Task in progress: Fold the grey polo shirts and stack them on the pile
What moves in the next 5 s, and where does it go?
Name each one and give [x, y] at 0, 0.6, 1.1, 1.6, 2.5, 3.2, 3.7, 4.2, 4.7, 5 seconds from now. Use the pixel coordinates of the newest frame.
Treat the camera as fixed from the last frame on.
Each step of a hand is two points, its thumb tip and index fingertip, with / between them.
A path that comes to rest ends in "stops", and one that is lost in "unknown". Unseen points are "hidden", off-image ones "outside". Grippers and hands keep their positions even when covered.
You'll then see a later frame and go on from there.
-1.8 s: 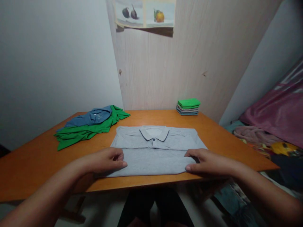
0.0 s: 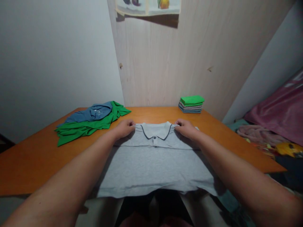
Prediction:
grey polo shirt with dark collar trim: [156, 156] [158, 154] [158, 155] [159, 160] [160, 162] [161, 158] [158, 156] [159, 156] [158, 155] [157, 149]
right hand: [176, 129]/[176, 129] [199, 170]/[194, 168] [185, 177]/[177, 172] [201, 184]/[196, 181] [204, 197]/[202, 197] [210, 164]/[219, 169] [180, 139]/[182, 130] [188, 129]/[187, 127] [189, 126]/[187, 127] [186, 115]/[184, 115]

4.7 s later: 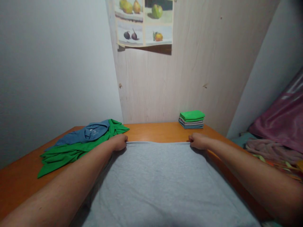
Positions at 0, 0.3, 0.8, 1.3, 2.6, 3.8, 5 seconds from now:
grey polo shirt with dark collar trim: [161, 183] [160, 173] [161, 174] [160, 175] [159, 173] [165, 169] [169, 166]
left hand: [124, 146]/[126, 145] [125, 137]/[127, 136] [122, 141]/[121, 142] [117, 150]/[118, 150] [124, 137]/[122, 140] [169, 146]/[167, 144] [188, 143]/[190, 145]
right hand: [193, 144]/[191, 144] [189, 132]/[187, 131] [195, 138]/[196, 139] [199, 148]/[197, 147] [197, 138]/[198, 134] unknown

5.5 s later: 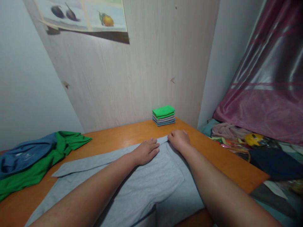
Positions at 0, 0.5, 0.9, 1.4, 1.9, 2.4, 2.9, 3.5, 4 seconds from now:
grey polo shirt with dark collar trim: [140, 180] [138, 186] [136, 189] [134, 186] [131, 184] [127, 187] [122, 193] [119, 195] [122, 195]
left hand: [159, 151]/[160, 145] [138, 154]/[136, 153] [88, 167]/[84, 162] [87, 170]/[83, 162] [85, 179]/[83, 167] [76, 204]/[80, 182] outside outside outside
right hand: [169, 135]/[169, 137] [161, 145]/[163, 139] [162, 145]/[164, 139] [162, 145]/[164, 138] [160, 149]/[163, 140] [166, 159]/[168, 148] [192, 179]/[187, 169] [203, 195]/[201, 195] [199, 188]/[191, 179]

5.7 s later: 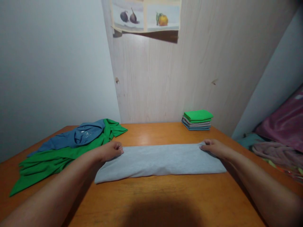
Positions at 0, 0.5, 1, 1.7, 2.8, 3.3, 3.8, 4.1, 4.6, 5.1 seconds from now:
left hand: [125, 152]/[120, 153] [123, 140]/[120, 143] [160, 154]/[159, 143] [169, 177]/[166, 158] [127, 151]/[124, 150] [123, 145]/[120, 146] [154, 156]/[153, 146] [153, 156]/[149, 146] [121, 141]/[122, 139] [117, 145]/[114, 146]
right hand: [200, 147]/[203, 147] [200, 141]/[203, 145] [199, 143]/[203, 147] [199, 138]/[198, 137] [185, 152]/[187, 144] unknown

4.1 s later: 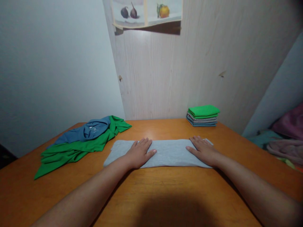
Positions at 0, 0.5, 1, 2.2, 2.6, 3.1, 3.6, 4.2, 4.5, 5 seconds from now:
grey polo shirt with dark collar trim: [162, 153] [164, 153] [160, 153] [157, 186] [159, 183] [159, 184] [160, 182] [156, 184] [155, 184] [160, 182]
left hand: [155, 151]/[152, 142] [125, 136]/[126, 135] [121, 140]/[119, 141] [99, 184]/[106, 184] [138, 149]/[132, 153] [144, 154]/[137, 153] [143, 145]/[138, 143] [134, 150]/[123, 155] [124, 159]/[118, 156] [118, 160]/[116, 161]
right hand: [187, 148]/[190, 140] [200, 139]/[200, 134] [204, 139]/[206, 139] unknown

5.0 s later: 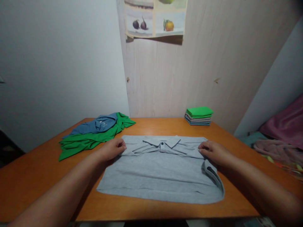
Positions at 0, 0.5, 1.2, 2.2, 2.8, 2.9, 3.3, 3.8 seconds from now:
grey polo shirt with dark collar trim: [161, 168] [164, 166] [160, 167] [166, 164] [166, 166] [166, 166] [162, 162] [164, 151]
left hand: [127, 148]/[125, 150] [154, 148]/[156, 142] [139, 150]/[139, 149] unknown
right hand: [200, 150]/[199, 151] [176, 148]/[172, 140] [199, 151]/[193, 150] [254, 201]/[257, 200] [248, 169]/[249, 169] [247, 165]/[247, 165] [242, 149]/[243, 153] [231, 143]/[231, 143]

